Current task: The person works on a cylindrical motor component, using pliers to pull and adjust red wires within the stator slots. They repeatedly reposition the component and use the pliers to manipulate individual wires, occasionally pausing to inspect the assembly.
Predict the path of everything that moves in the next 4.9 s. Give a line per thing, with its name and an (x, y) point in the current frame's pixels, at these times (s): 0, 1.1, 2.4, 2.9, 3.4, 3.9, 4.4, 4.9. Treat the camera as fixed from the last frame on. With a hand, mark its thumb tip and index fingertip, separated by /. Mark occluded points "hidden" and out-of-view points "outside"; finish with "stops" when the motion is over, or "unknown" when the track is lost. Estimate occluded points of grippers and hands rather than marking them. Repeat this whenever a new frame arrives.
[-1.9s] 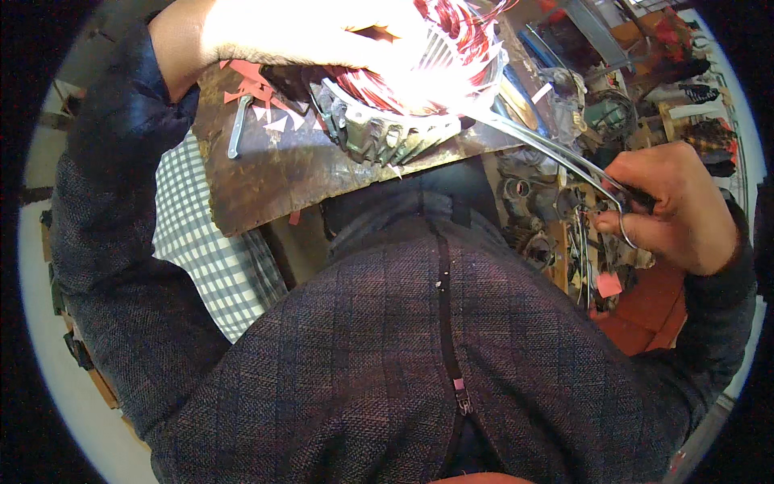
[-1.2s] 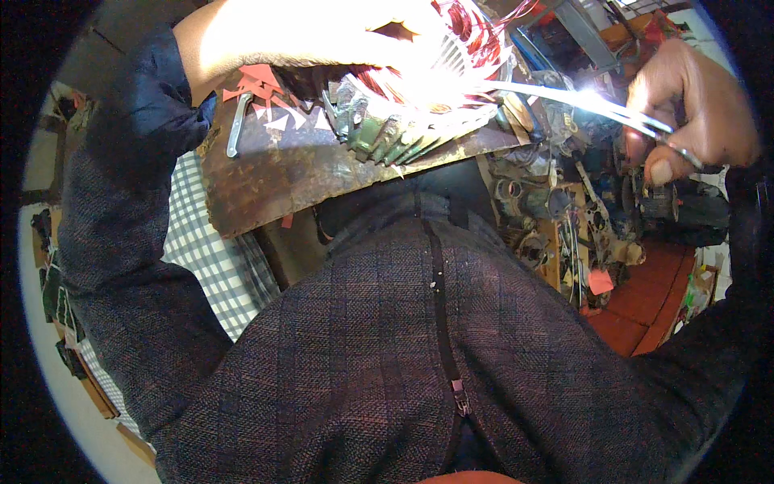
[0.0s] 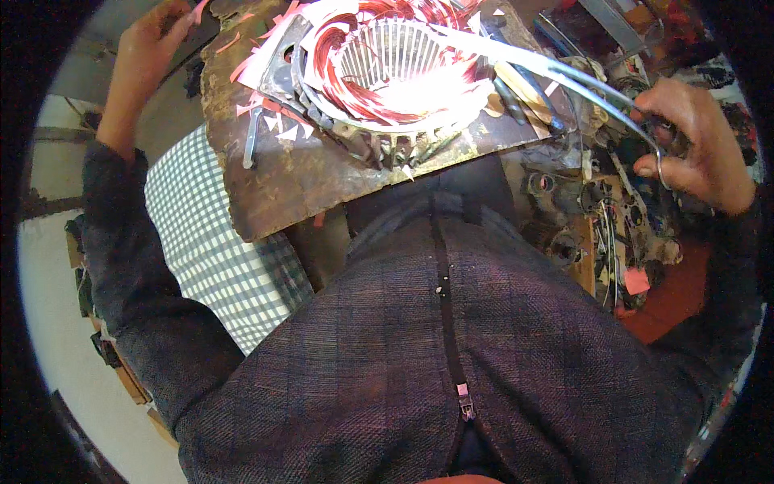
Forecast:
motor stator with red copper windings: (387, 79) (396, 77) (403, 82) (397, 83) (405, 83) stops
long steel scissors: (550, 68) (517, 67) (529, 84) (542, 93) (550, 94) (561, 82) (561, 40) (571, 62)
left hand: (191, 18)/(189, 17) (355, 96)/(357, 76) (405, 70)/(412, 75) (404, 84)/(398, 82) (404, 81)/(396, 90) (398, 81)/(380, 78) (407, 82)/(391, 76) (412, 73)/(389, 74)
right hand: (651, 167)/(645, 110) (589, 74)/(584, 38) (619, 99)/(604, 64) (626, 123)/(625, 91) (648, 150)/(637, 112) (666, 161)/(654, 120) (681, 152)/(663, 107) (679, 146)/(665, 102)

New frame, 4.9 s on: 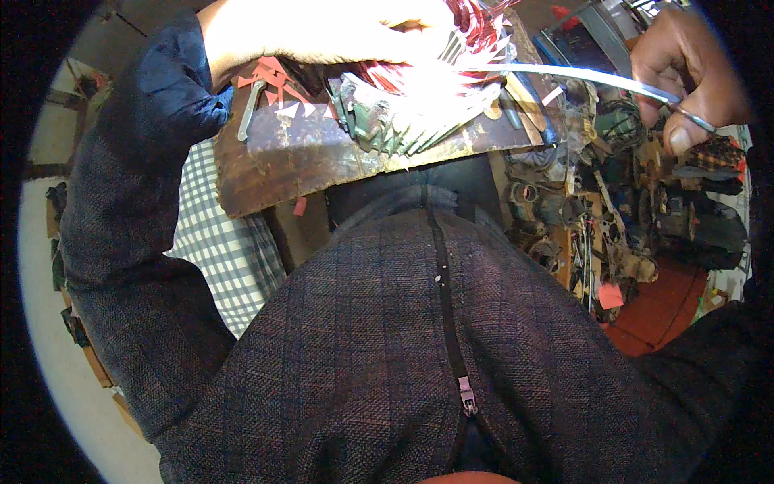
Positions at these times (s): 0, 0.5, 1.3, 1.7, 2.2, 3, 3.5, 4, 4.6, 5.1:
motor stator with red copper windings: (421, 73) (422, 73) (411, 59) (426, 46) (416, 58) (422, 51) (436, 52) (427, 52) (419, 56) (416, 66)
long steel scissors: (580, 74) (581, 68) (392, 212) (389, 196) (404, 192) (429, 185) (419, 189) (548, 147) (579, 112) (566, 111)
left hand: (438, 59)/(412, 57) (453, 53)/(423, 53) (252, 7)/outside (422, 122)/(425, 65) (416, 136)/(411, 59) (432, 128)/(443, 68) (446, 71)/(445, 43) (434, 84)/(423, 75) (415, 82)/(426, 64) (410, 87)/(423, 77)
right hand: (672, 158)/(662, 119) (650, 146)/(649, 133) (507, 178)/(495, 114) (473, 158)/(456, 106) (487, 143)/(475, 107) (505, 135)/(498, 104) (507, 147)/(500, 99) (532, 140)/(544, 90) (537, 138)/(522, 110) (519, 150)/(509, 122)

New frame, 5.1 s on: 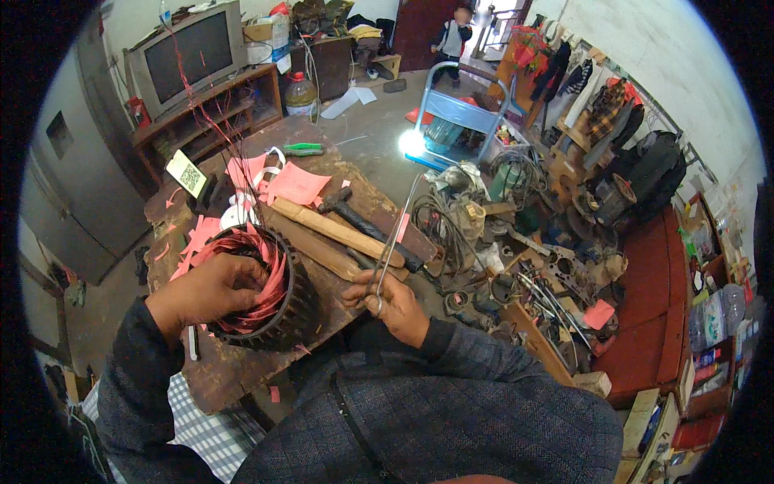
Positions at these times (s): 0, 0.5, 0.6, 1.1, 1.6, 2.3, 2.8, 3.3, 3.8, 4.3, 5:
long steel scissors: (394, 242) (386, 245) (386, 247) (386, 249) (380, 253) (377, 255) (376, 258) (377, 260) (376, 270) (377, 282) (367, 290)
left hand: (258, 304)/(266, 292) (258, 306)/(270, 287) (260, 304)/(270, 286) (252, 293)/(253, 285) (255, 295)/(259, 290) (254, 301)/(250, 291) (248, 295)/(253, 288) (249, 291)/(252, 287) (246, 293)/(249, 288) (244, 285)/(245, 282) (239, 290)/(241, 277)
right hand: (365, 300)/(358, 278) (362, 304)/(354, 287) (363, 304)/(355, 288) (366, 307)/(358, 291) (363, 311)/(354, 295) (360, 313)/(353, 299) (360, 315)/(352, 300) (362, 315)/(352, 304) (361, 320)/(351, 307) (365, 322)/(349, 322) (353, 330)/(344, 326)

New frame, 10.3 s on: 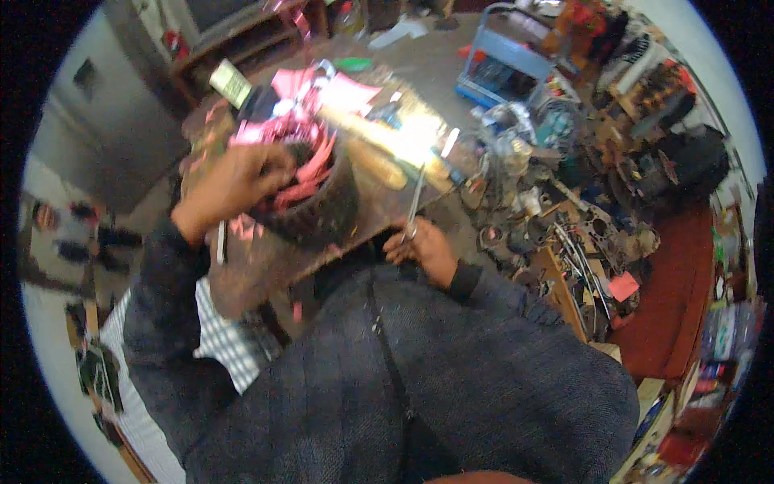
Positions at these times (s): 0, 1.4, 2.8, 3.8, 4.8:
motor stator with red copper windings: (296, 184) (297, 181) (298, 177) (297, 178) (291, 208)
long steel scissors: (416, 203) (427, 184) (429, 191) (431, 198) (396, 212)
left hand: (286, 177)/(283, 172) (303, 152)/(298, 145) (325, 140)/(313, 122) (322, 146)/(314, 137) (273, 160)/(277, 166)
right hand: (408, 224)/(393, 225) (414, 222)/(401, 214) (416, 228)/(404, 216) (407, 236)/(395, 228) (389, 256)/(377, 249)

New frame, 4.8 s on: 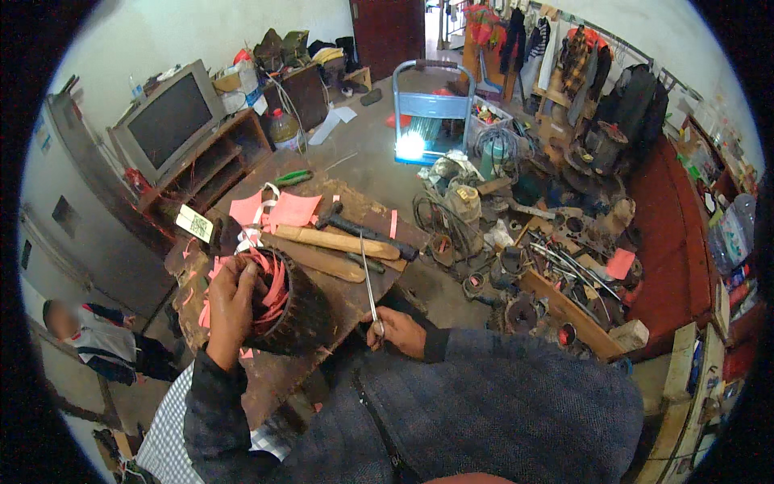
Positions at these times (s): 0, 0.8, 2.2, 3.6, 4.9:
long steel scissors: (369, 284) (374, 277) (376, 281) (375, 281) (368, 236)
left hand: (251, 264)/(256, 268) (255, 265)/(258, 267) (256, 263)/(260, 266) (134, 280)/(143, 276) (151, 325)/(153, 302)
right hand: (372, 323)/(363, 320) (377, 316)/(367, 315) (380, 314)/(370, 313) (381, 310)/(370, 313) (370, 267)/(359, 267)

